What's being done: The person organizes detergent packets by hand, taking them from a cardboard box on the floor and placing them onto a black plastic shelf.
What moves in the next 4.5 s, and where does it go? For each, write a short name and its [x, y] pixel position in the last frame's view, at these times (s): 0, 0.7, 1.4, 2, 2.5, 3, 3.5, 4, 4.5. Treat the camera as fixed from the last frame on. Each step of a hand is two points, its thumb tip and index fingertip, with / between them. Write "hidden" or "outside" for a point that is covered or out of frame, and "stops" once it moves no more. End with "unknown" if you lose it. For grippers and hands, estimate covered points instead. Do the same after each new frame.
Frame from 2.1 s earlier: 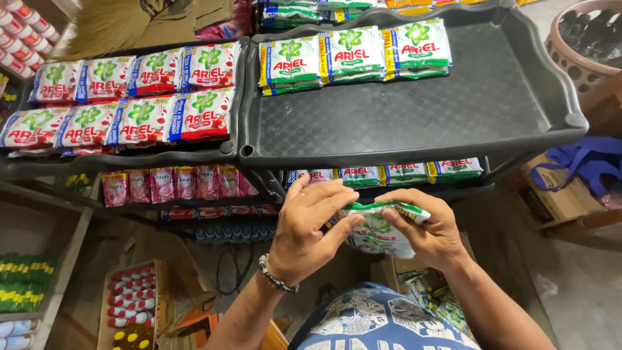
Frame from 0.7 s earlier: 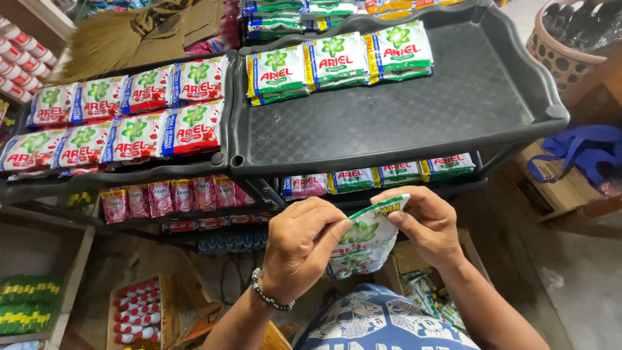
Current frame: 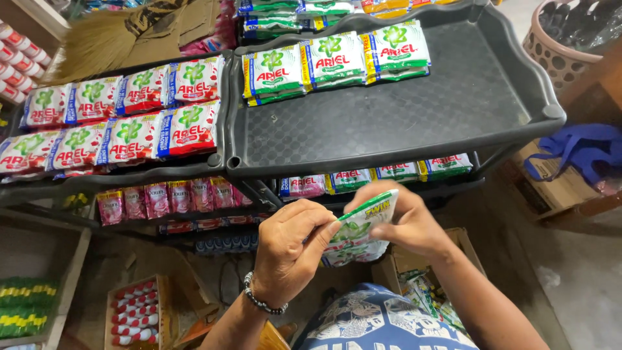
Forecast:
left hand: [335, 227]/[335, 224] [296, 223]/[321, 203] [287, 214]/[315, 197] [334, 225]/[329, 221] [335, 226]/[330, 222] [332, 224]/[328, 223] [331, 223]/[326, 223] [318, 219]/[329, 199] [301, 221]/[325, 210]
right hand: [370, 235]/[358, 206] [386, 216]/[381, 203] [387, 211]/[386, 198] [398, 193]/[387, 189] [414, 184]/[390, 181] [355, 225]/[368, 183] [365, 224]/[377, 186] [396, 192]/[386, 193] [398, 199]/[388, 201]

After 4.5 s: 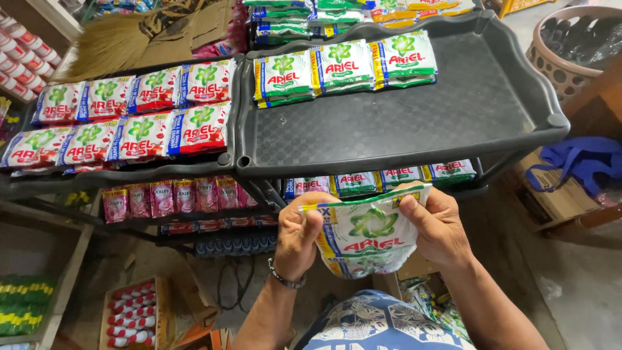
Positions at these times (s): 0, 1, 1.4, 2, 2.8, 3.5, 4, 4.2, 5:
strip of green and white Ariel detergent packets: [371, 239] [378, 230] [359, 220] [362, 217] [380, 199] [375, 205] [375, 198] [374, 203] [371, 204]
left hand: [312, 214]/[334, 206] [346, 225]/[351, 223] [328, 221]/[331, 212] [330, 206]/[337, 200] [341, 213]/[362, 184] [339, 194]/[359, 196] [353, 195]/[360, 195] [352, 194]/[359, 196] [345, 196]/[355, 193]
right hand: [408, 197]/[397, 199] [414, 186]/[404, 185] [390, 206]/[388, 196] [408, 183]/[393, 185] [411, 172]/[406, 172] [407, 163]/[397, 166] [406, 172]/[405, 161] [393, 179]/[408, 155] [407, 169]/[404, 155]

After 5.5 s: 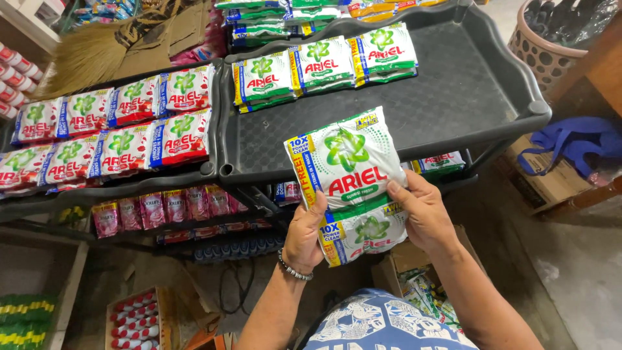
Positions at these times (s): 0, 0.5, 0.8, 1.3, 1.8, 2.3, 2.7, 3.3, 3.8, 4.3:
strip of green and white Ariel detergent packets: [354, 193] [358, 203] [353, 207] [349, 204] [336, 212] [328, 244] [333, 260] [305, 254] [304, 250] [301, 245]
left hand: [322, 193]/[334, 186] [318, 199]/[338, 191] [297, 202]/[327, 188] [331, 238]/[343, 236] [336, 274]/[334, 245] [321, 282]/[316, 257] [338, 284]/[316, 259] [309, 271]/[287, 246] [297, 277]/[275, 247] [284, 263]/[277, 247]
right hand: [386, 183]/[380, 174] [384, 179]/[376, 177] [380, 179]/[371, 179] [367, 162]/[357, 162] [349, 169]/[339, 165] [340, 210]/[331, 205] [333, 213]/[321, 212] [322, 251]/[311, 213] [320, 225]/[312, 208] [309, 226]/[303, 204]

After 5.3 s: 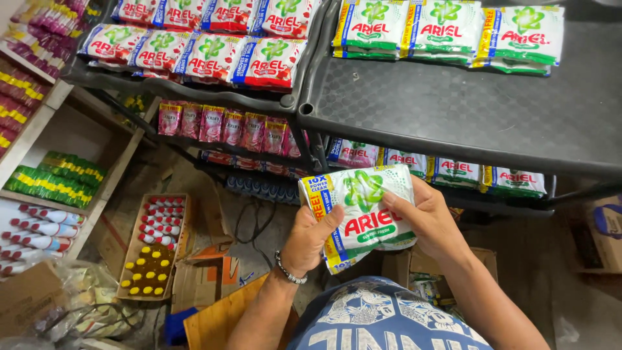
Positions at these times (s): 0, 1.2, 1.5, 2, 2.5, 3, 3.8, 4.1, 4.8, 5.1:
strip of green and white Ariel detergent packets: [362, 216] [368, 214] [367, 201] [372, 203] [372, 203] [369, 199] [375, 208] [378, 215] [387, 212] [389, 214]
left hand: [342, 212]/[344, 203] [353, 203]/[347, 182] [358, 204]/[351, 184] [363, 206]/[354, 183] [366, 210]/[357, 189] [361, 205]/[356, 189] [350, 198]/[356, 191] [344, 187]/[359, 191] [366, 235]/[364, 202] [365, 229]/[366, 203]
right hand: [386, 196]/[386, 187] [395, 216]/[389, 198] [401, 225]/[395, 193] [401, 204]/[397, 193] [388, 213]/[394, 189] [417, 188]/[400, 192] [432, 195]/[397, 194] [405, 202]/[399, 203] [418, 185]/[409, 193] [418, 185]/[407, 190]

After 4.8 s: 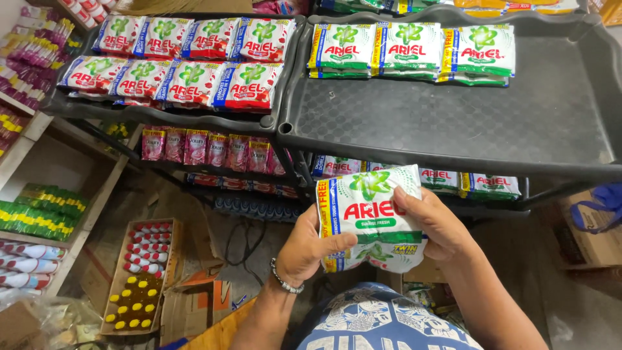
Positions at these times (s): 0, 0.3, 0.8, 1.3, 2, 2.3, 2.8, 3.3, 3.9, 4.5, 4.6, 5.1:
strip of green and white Ariel detergent packets: [370, 219] [372, 220] [369, 217] [368, 217] [379, 213] [381, 211] [371, 217] [362, 218] [365, 215] [370, 204] [372, 204] [377, 214]
left hand: [351, 242]/[347, 212] [350, 237]/[349, 212] [358, 233]/[346, 204] [358, 235]/[343, 203] [339, 219]/[350, 215] [350, 249]/[359, 210] [328, 214]/[341, 214] [310, 206]/[339, 209] [329, 214]/[340, 208] [323, 200]/[333, 193] [332, 218]/[343, 193] [363, 256]/[359, 221]
right hand: [396, 190]/[390, 199] [396, 191]/[387, 197] [393, 195]/[384, 196] [392, 201]/[386, 197] [406, 198]/[395, 189] [412, 198]/[393, 186] [399, 184]/[387, 194] [414, 174]/[378, 188] [395, 202]/[386, 174] [393, 193]/[390, 161] [393, 189]/[389, 160] [397, 179]/[395, 156]

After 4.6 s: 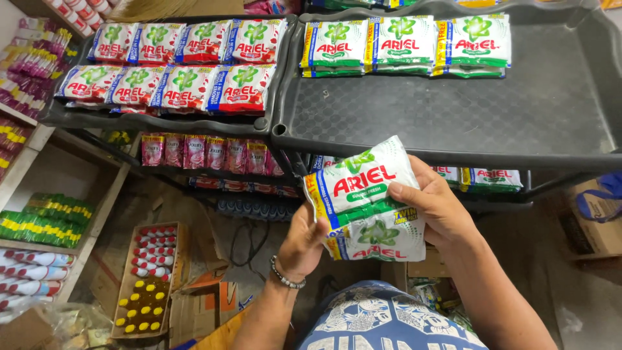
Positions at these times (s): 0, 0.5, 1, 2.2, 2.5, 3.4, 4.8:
strip of green and white Ariel detergent packets: [367, 202] [373, 212] [366, 218] [355, 234] [343, 219] [376, 161] [395, 237]
left hand: [326, 217]/[338, 191] [359, 254]/[354, 219] [286, 188]/[343, 175] [314, 270]/[337, 254] [312, 250]/[330, 232] [316, 203]/[361, 189] [344, 213]/[361, 187]
right hand: [387, 186]/[384, 157] [392, 176]/[390, 152] [391, 206]/[382, 169] [355, 169]/[341, 174] [349, 154]/[348, 153] [383, 11]/[379, 14] [436, 310]/[415, 317]

